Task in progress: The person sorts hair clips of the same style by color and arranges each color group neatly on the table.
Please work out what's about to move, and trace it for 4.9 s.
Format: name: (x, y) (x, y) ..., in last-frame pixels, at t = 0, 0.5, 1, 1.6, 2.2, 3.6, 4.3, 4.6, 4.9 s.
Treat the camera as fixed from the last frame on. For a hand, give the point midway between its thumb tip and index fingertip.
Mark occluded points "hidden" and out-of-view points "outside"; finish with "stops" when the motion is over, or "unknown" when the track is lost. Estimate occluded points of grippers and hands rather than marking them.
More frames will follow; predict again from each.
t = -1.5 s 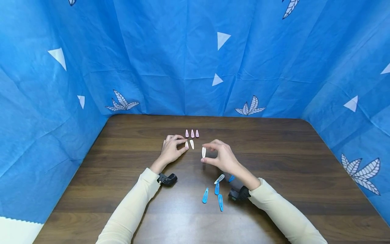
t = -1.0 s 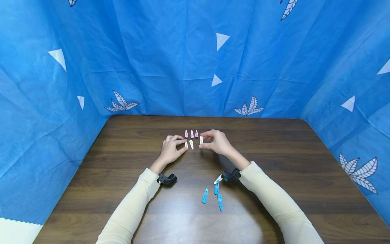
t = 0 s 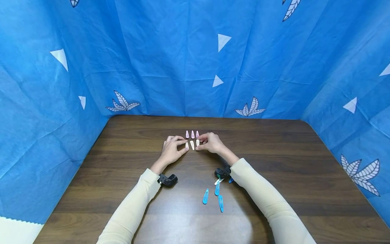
right hand: (196, 144) (195, 145) (195, 144) (196, 144) (207, 149) (225, 179) stops

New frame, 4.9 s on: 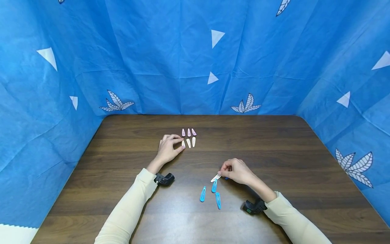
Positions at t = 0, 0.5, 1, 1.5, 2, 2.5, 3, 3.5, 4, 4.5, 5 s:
cream hair clip: (216, 178) (215, 178) (214, 176) (214, 169) (212, 155) (209, 141) (206, 133) (201, 136) (199, 141) stops
right hand: (221, 176) (221, 177) (219, 175) (218, 168) (217, 153) (212, 138) (207, 129) (202, 133) (200, 138) stops

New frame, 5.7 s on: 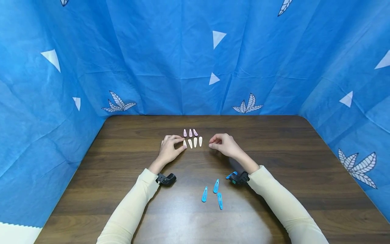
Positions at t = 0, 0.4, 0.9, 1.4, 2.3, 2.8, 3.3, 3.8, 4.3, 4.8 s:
blue hair clip: (205, 195) (205, 195) (205, 195) (205, 195) (205, 194) (205, 194) (205, 193) (203, 184) (194, 169) (185, 155)
blue hair clip: (216, 186) (216, 186) (216, 186) (216, 186) (216, 187) (216, 186) (217, 186) (219, 181) (212, 166) (199, 157)
left hand: (184, 143) (185, 142) (194, 153) (201, 178) (208, 197) (207, 197) (208, 196) (204, 186) (195, 170) (185, 155)
right hand: (210, 145) (215, 156) (217, 175) (217, 185) (215, 190) (216, 189) (216, 189) (218, 184) (211, 169) (197, 158)

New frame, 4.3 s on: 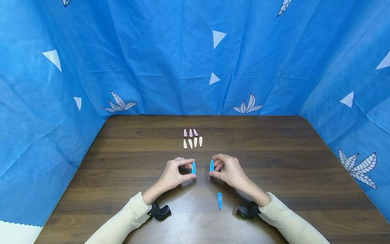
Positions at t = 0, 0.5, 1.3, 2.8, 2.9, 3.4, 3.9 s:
blue hair clip: (194, 169) (185, 154) stops
blue hair clip: (212, 166) (199, 156) (192, 154) stops
left hand: (194, 170) (185, 155) stops
right hand: (211, 169) (197, 158) (190, 156) (189, 157) (189, 157) (198, 166) (212, 186)

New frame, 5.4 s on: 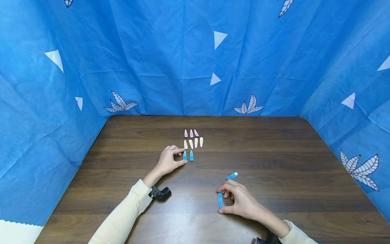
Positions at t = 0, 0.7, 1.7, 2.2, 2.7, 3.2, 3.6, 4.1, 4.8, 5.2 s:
blue hair clip: (220, 201) (220, 198) (215, 172) (202, 151) (198, 150) (197, 152) stops
right hand: (217, 205) (217, 202) (212, 175) (200, 153) (196, 152) (194, 155) (194, 157) (194, 156) (197, 155) (211, 161)

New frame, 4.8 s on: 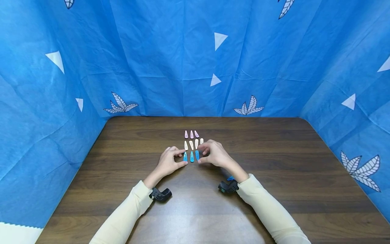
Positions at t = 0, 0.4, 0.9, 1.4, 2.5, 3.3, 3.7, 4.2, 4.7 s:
blue hair clip: (230, 179) (230, 179) (230, 179) (233, 178) (232, 176) (231, 175) (229, 169) (229, 160) (221, 153)
right hand: (197, 156) (212, 162) (231, 177) (237, 183) (231, 179) (230, 178) (229, 173) (228, 162) (221, 155)

